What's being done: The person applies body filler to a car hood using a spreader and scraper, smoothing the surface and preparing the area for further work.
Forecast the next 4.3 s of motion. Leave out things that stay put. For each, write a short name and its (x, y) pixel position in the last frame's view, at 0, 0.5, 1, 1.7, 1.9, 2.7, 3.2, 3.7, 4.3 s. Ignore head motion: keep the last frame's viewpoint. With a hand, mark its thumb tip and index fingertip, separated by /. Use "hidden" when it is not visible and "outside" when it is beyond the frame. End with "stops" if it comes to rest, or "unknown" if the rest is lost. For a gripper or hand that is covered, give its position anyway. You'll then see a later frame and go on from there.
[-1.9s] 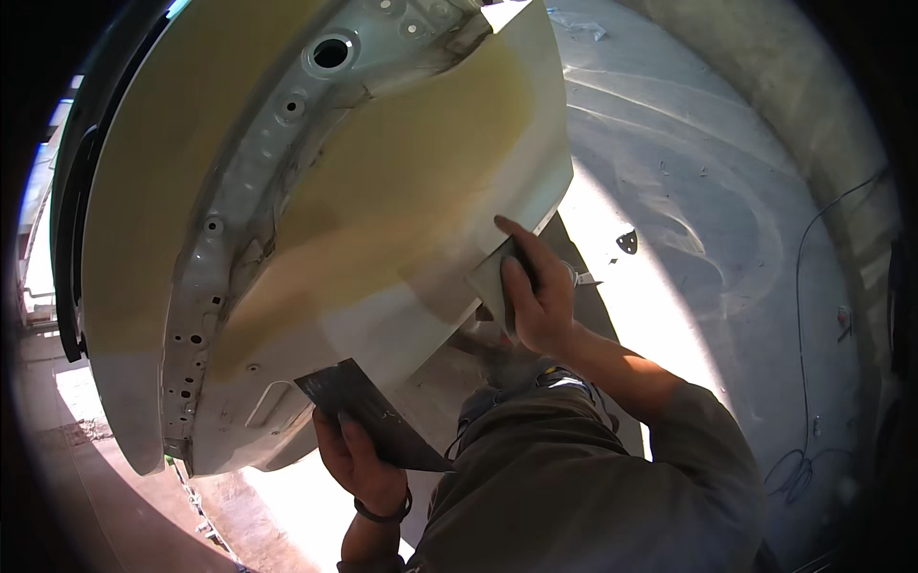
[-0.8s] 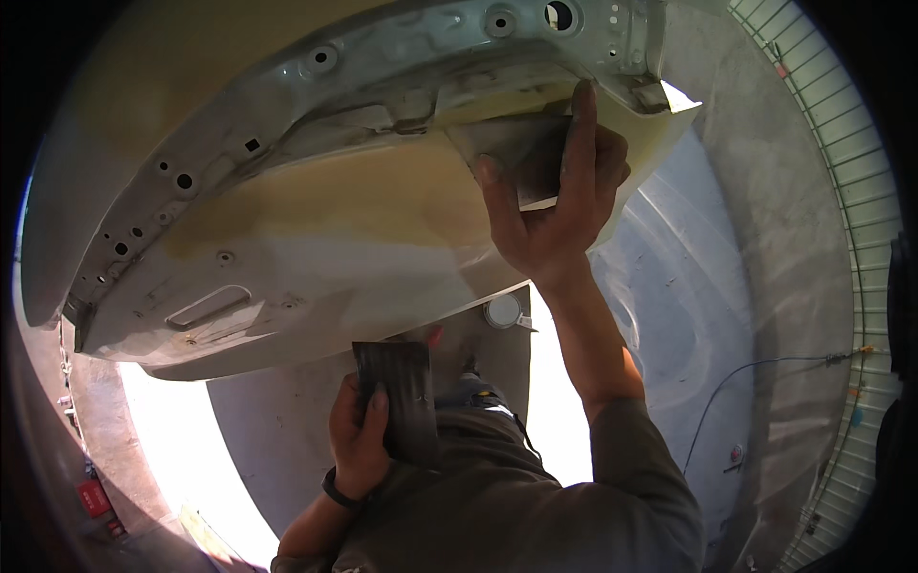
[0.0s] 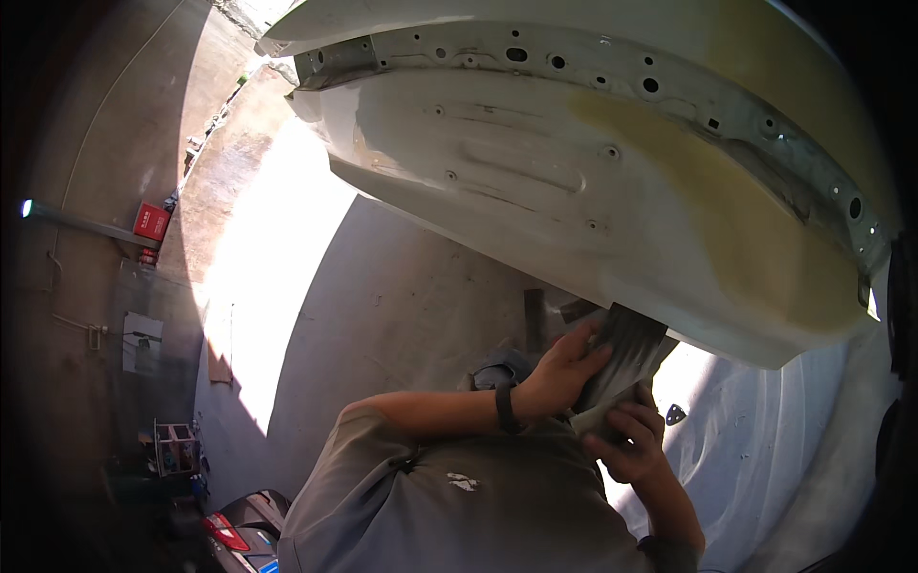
light grey filler spreader: (608, 411) (520, 420) (468, 371) (465, 476) (492, 496) (403, 456) (348, 424) (367, 453) (400, 549)
dark metal scraper: (622, 354) (507, 352) (425, 363) (438, 468) (434, 482) (339, 421) (310, 410) (313, 440) (451, 522)
left hand: (607, 351)/(612, 332) (494, 348)/(498, 323) (409, 358)/(417, 340) (428, 459)/(441, 449) (433, 480)/(447, 469) (334, 406)/(348, 395) (307, 397)/(317, 390) (314, 429)/(331, 434) (440, 521)/(472, 521)
right hand: (583, 444)/(574, 444) (530, 438)/(510, 422) (475, 404)/(457, 373) (466, 473)/(476, 467) (479, 486)/(490, 482) (366, 429)/(385, 434) (340, 415)/(360, 438) (349, 433)/(379, 447) (414, 559)/(426, 553)

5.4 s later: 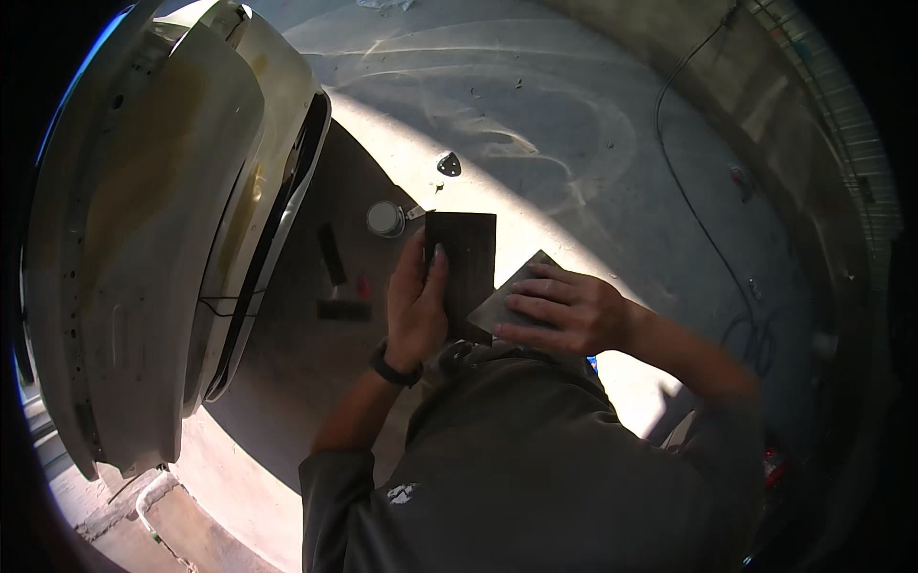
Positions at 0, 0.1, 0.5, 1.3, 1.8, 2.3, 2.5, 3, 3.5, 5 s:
light grey filler spreader: (514, 298) (551, 167) (507, 152) (405, 65) (322, 98) (339, 57) (345, 48) (359, 36) (348, 40) (151, 208)
dark metal scraper: (462, 272) (457, 250) (462, 177) (337, 130) (328, 125) (359, 76) (367, 67) (380, 53) (369, 57) (219, 280)
left hand: (439, 250)/(441, 221) (436, 230)/(437, 205) (436, 168)/(425, 160) (313, 140)/(318, 135) (314, 133)/(297, 133) (333, 204)/(323, 204) (148, 174)/(117, 216) (161, 138)/(135, 188) (116, 180)/(97, 235) (211, 298)/(216, 276)
right hand: (537, 319)/(504, 328) (544, 200)/(520, 183) (518, 128)/(499, 133) (386, 51)/(386, 65) (311, 93)/(315, 99) (326, 57)/(330, 55) (333, 49)/(337, 44) (349, 35)/(353, 28) (336, 41)/(341, 36) (155, 200)/(143, 199)

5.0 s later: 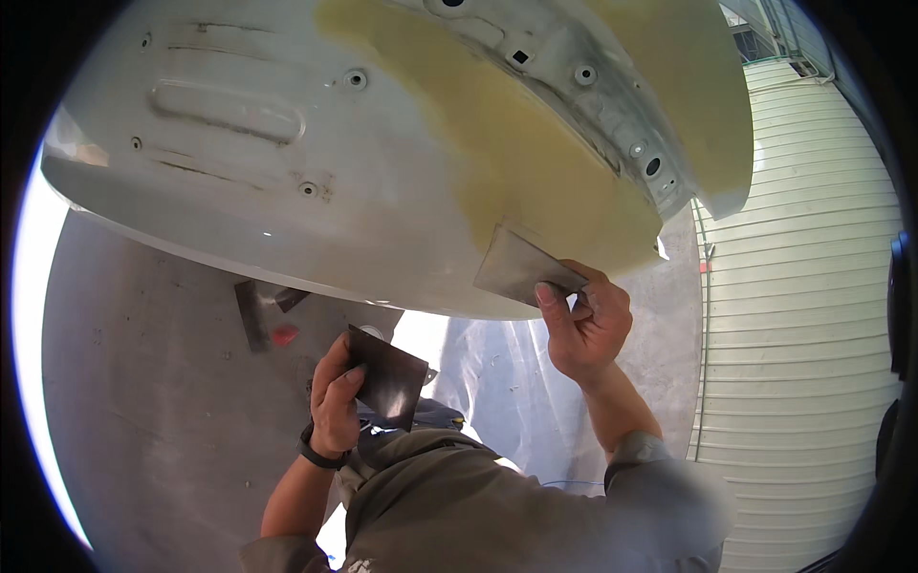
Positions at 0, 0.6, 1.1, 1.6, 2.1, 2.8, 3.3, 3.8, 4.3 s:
light grey filler spreader: (522, 269) (425, 314) (390, 180) (413, 141) (415, 133) (434, 120) (428, 121) (395, 142) (412, 124)
dark metal scraper: (386, 377) (382, 433) (304, 277) (324, 228) (326, 222) (334, 210) (325, 210) (300, 229) (305, 216)
left hand: (349, 359)/(378, 349) (396, 348)/(368, 367) (348, 189)/(360, 175) (371, 131)/(386, 120) (382, 117)/(395, 99) (406, 112)/(408, 96) (392, 113)/(404, 101) (367, 122)/(386, 106) (377, 112)/(395, 97)
right hand: (537, 285)/(548, 263) (416, 359)/(413, 322) (351, 199)/(392, 169) (354, 167)/(420, 129) (350, 144)/(425, 119) (363, 136)/(435, 112) (350, 145)/(422, 116) (336, 147)/(410, 118) (340, 138)/(416, 114)

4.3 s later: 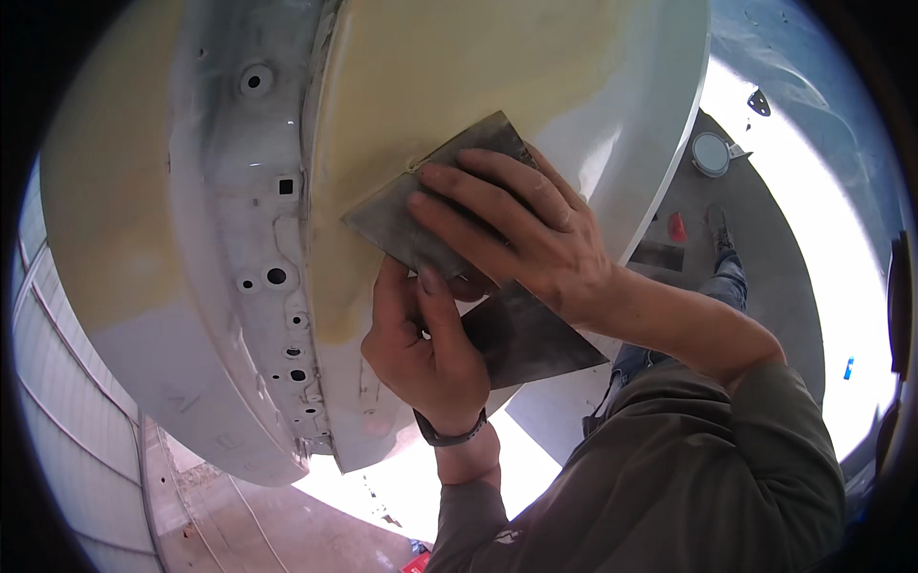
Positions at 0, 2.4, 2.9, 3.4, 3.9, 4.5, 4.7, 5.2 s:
light grey filler spreader: (438, 201) (764, 244) (734, 255) (727, 285) (718, 285) (691, 295) (688, 300) (564, 335)
dark metal scraper: (526, 340) (731, 295) (708, 307) (696, 329) (687, 333) (668, 345) (661, 349) (516, 409)
left hand: (425, 270)/(410, 231) (606, 180)/(507, 123) (466, 275)/(392, 185) (431, 342)/(353, 279) (436, 352)/(362, 289) (437, 324)/(371, 236) (433, 347)/(365, 282) (510, 420)/(513, 416)
right hand: (463, 261)/(422, 209) (782, 238)/(769, 208) (747, 244)/(737, 213) (733, 281)/(731, 241) (728, 275)/(723, 235) (700, 285)/(692, 247) (698, 292)/(691, 250) (591, 348)/(545, 324)

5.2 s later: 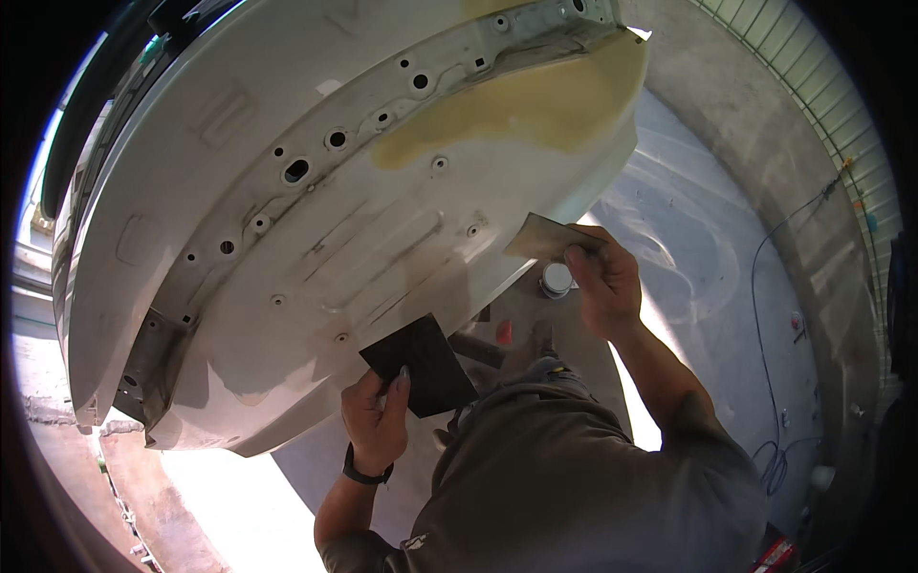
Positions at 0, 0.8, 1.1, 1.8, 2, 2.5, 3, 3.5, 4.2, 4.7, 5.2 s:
light grey filler spreader: (548, 239) (433, 163) (429, 161) (436, 137) (469, 127) (516, 368) (663, 362) hidden hidden hidden hidden
dark metal scraper: (420, 367) (432, 384) (431, 379) (437, 401) (435, 403) (465, 384) (635, 356) hidden hidden hidden hidden
left hand: (411, 379)/(414, 376) (412, 392)/(415, 393) (414, 383)/(414, 393) (415, 402)/(421, 396) (415, 403)/(421, 389) (450, 381)/(449, 351) (625, 338)/(612, 318) (530, 404)/(530, 415) (613, 422)/(606, 423) (646, 450)/(641, 461) (650, 480)/(649, 499)
right hand: (561, 252)/(540, 227) (444, 200)/(425, 171) (440, 200)/(421, 170) (444, 176)/(426, 140) (479, 172)/(467, 130) (514, 371)/(516, 321) (661, 389)/(666, 376) (673, 426)/(671, 435) (701, 349)/(696, 358) (711, 340)/(708, 350) (737, 354)/(736, 366)

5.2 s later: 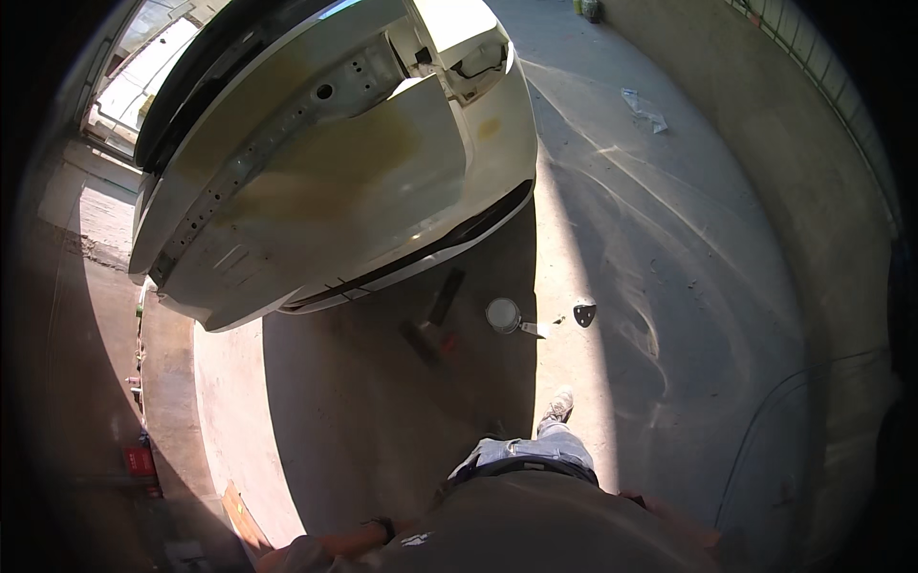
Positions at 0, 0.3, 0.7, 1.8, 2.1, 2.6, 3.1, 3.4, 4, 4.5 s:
light grey filler spreader: hidden (663, 451) (604, 417) hidden hidden hidden (587, 344) (539, 305) (504, 312) (506, 315)
dark metal scraper: hidden hidden hidden (466, 271) (505, 305) (512, 294) (477, 290) (453, 288) (442, 305) (442, 306)
round metal can lid: (502, 314) (502, 314) (502, 314) (502, 314) (502, 314) (508, 313) (497, 307) (465, 310) (460, 321) (462, 322)
left hand: (421, 520)/(412, 534) (415, 506)/(402, 519) (436, 418)/(434, 440) (479, 278)/(474, 264) (505, 334)/(509, 306) (515, 329)/(515, 299) (507, 315)/(496, 286) (476, 310)/(457, 293) (473, 322)/(451, 301) (475, 325)/(454, 303)
right hand: (613, 489)/(604, 500) (663, 433)/(658, 461) (598, 390)/(596, 410) (599, 382)/(599, 383) (600, 383)/(600, 384) (609, 375)/(605, 376) (592, 343)/(589, 342) (542, 307)/(539, 295) (511, 313)/(502, 311) (505, 313)/(510, 312)

